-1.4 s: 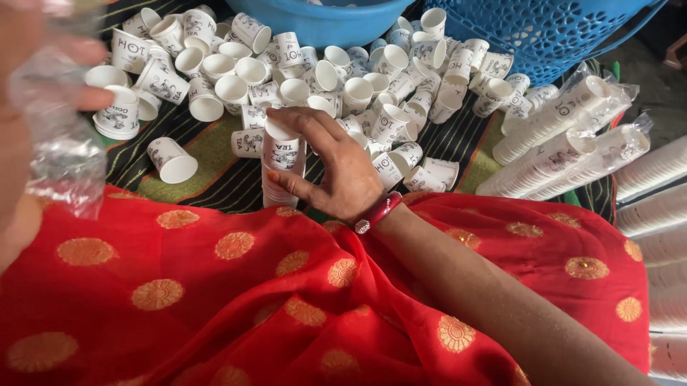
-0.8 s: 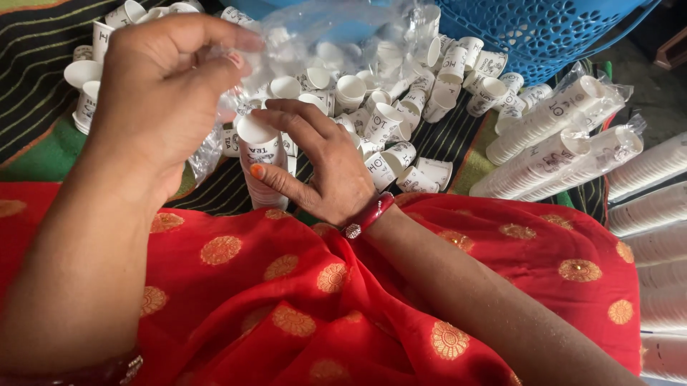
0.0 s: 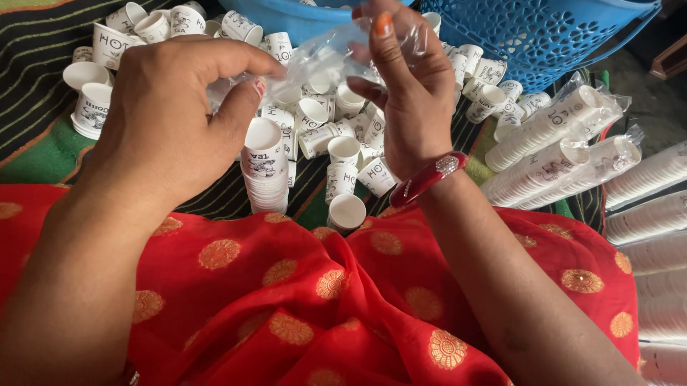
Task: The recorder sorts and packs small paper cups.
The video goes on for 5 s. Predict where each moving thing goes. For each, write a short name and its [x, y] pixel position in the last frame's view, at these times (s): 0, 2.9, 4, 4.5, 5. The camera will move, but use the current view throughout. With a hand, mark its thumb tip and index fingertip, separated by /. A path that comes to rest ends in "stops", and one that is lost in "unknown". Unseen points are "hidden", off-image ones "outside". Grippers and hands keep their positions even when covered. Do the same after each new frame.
clear plastic sleeve: [322, 59] [299, 33] [126, 155] [125, 187] [129, 177]
left hand: [262, 87]/[275, 71] outside [246, 73]/[266, 68] [244, 54]/[265, 60] [226, 54]/[262, 58]
right hand: [385, 35]/[380, 9] [366, 16]/[358, 19] [296, 68]/[309, 75] [314, 49]/[316, 77] [333, 55]/[315, 53]

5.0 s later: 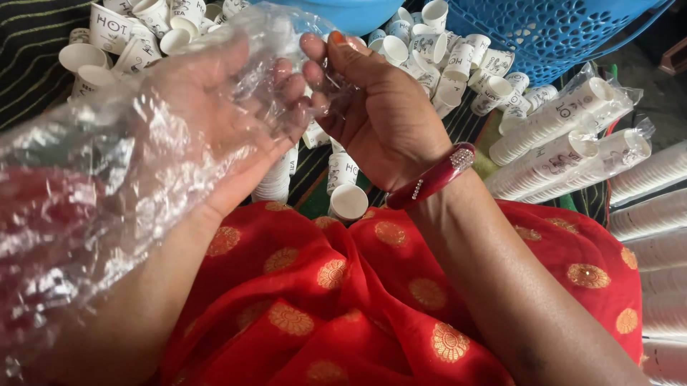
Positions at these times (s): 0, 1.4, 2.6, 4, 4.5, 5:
tall stack of paper cups: [275, 177] [275, 177] [275, 177] [275, 177] [275, 177] [277, 148]
clear plastic sleeve: [140, 161] [149, 69] [154, 88] [158, 78] [169, 67] [192, 57]
left hand: [240, 36]/[275, 42] [229, 58]/[233, 38] [229, 91]/[230, 76] [249, 119]/[244, 119] [250, 125]/[247, 125] [246, 125]/[253, 110]
right hand: [347, 40]/[329, 38] [323, 84]/[310, 85] [292, 121]/[297, 147] [291, 160]/[302, 165] [293, 165]/[303, 166] [278, 147]/[280, 102]

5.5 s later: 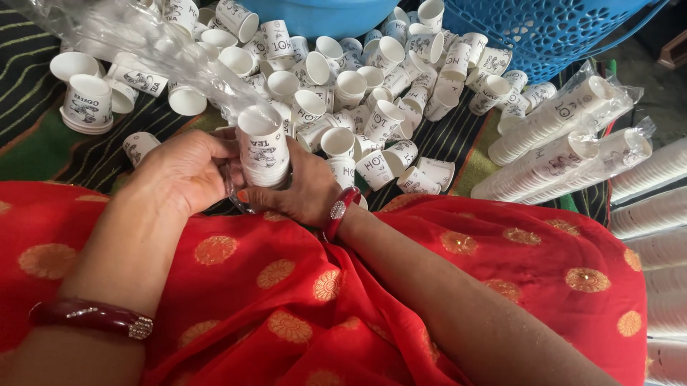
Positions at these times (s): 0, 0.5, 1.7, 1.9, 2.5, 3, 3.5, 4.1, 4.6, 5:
tall stack of paper cups: [263, 148] [271, 149] [264, 159] [263, 155] [258, 151] [263, 148] [265, 155] [262, 150] [192, 93] [242, 102]
clear plastic sleeve: [177, 59] [199, 60] [233, 71] [238, 74] [245, 94] [253, 112] [252, 133] [262, 142] [191, 93] [242, 102]
left hand: [241, 143]/[249, 130] [242, 147]/[252, 133] [245, 166]/[251, 156] [240, 163]/[251, 154] [281, 180]/[267, 147] [287, 206]/[265, 166] [270, 170]/[263, 117] [280, 196]/[266, 173] [226, 100]/[236, 107] [221, 66]/[229, 136]
right hand: [242, 198]/[273, 140] [239, 199]/[274, 125] [263, 214]/[276, 180] [252, 208]/[281, 164] [259, 206]/[286, 161] [253, 184]/[270, 102] [257, 212]/[276, 171] [265, 216]/[277, 130] [259, 182]/[260, 91] [288, 98]/[283, 79]

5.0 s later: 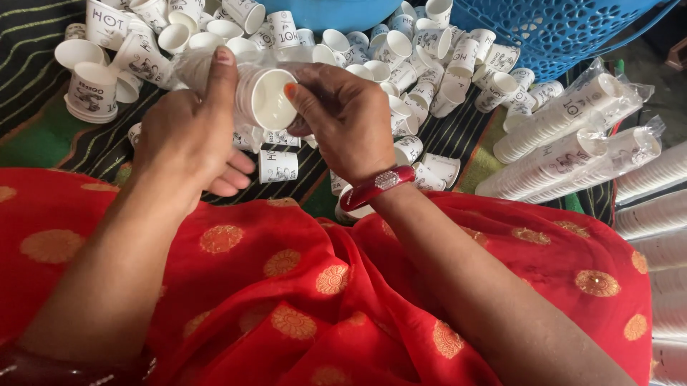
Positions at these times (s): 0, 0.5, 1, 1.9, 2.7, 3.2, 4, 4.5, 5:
tall stack of paper cups: [245, 91] [266, 123] [298, 161] [283, 172] [296, 155] [304, 161] [308, 190] [304, 195] [245, 103]
clear plastic sleeve: [245, 91] [266, 123] [296, 151] [283, 172] [296, 155] [304, 161] [308, 190] [304, 195] [245, 103]
left hand: [224, 53]/[231, 126] [295, 143]/[290, 28] [295, 123]/[288, 106] [279, 86]/[270, 69] [270, 102]/[259, 72] [295, 149]/[270, 110] [291, 150]/[281, 118] [291, 147]/[289, 132] [222, 69]/[207, 67]
right hand: [291, 88]/[287, 69] [312, 59]/[310, 56] [306, 88]/[288, 56] [255, 155]/[265, 66] [291, 94]/[312, 68] [301, 103]/[309, 84] [266, 137]/[291, 135] [266, 134]/[291, 69] [266, 104]/[272, 21]

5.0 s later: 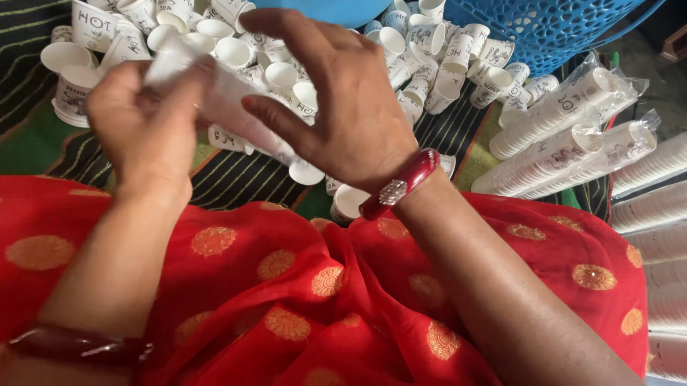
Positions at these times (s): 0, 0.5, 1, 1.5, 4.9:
tall stack of paper cups: [231, 105] [284, 64] [515, 62] [492, 119] [495, 121]
clear plastic sleeve: [231, 105] [284, 64] [515, 62] [492, 119] [495, 121]
printed white paper cup: [137, 152] [137, 152] [137, 152] [137, 152] [217, 106]
left hand: [205, 71]/[191, 69] [204, 70]/[238, 90] [223, 89]/[263, 113] [223, 88]/[266, 115] [240, 116]/[207, 90]
right hand: [249, 106]/[251, 22] [316, 51]/outside [533, 48]/[567, 29] [505, 115]/[514, 68] unknown

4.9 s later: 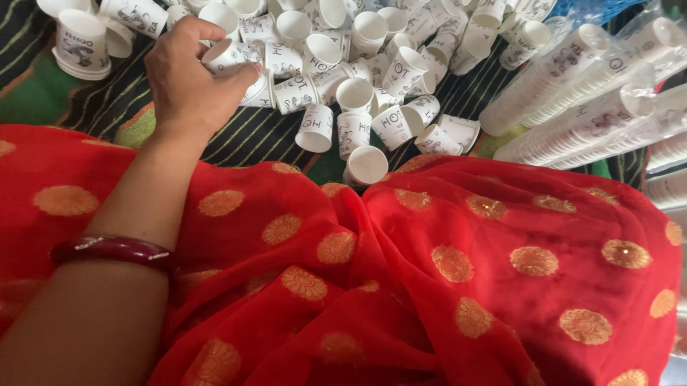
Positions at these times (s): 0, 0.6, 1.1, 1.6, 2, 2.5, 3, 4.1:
printed white paper cup: [228, 58] [292, 81] [204, 133] stops
short stack of paper cups: [82, 44] [82, 44] [114, 29] [171, 63] [151, 38] [255, 47] [261, 71] [251, 87]
printed white paper cup: [182, 32] [182, 32] [182, 32] [182, 32] [182, 32] [182, 32] hidden [208, 96]
left hand: [253, 72]/[217, 41] [273, 25]/[277, 37] [138, 58]/[78, 14] [153, 62]/[158, 47] [157, 41]/outside [268, 69]/outside [213, 59]/[180, 49] [188, 90]/[189, 83]

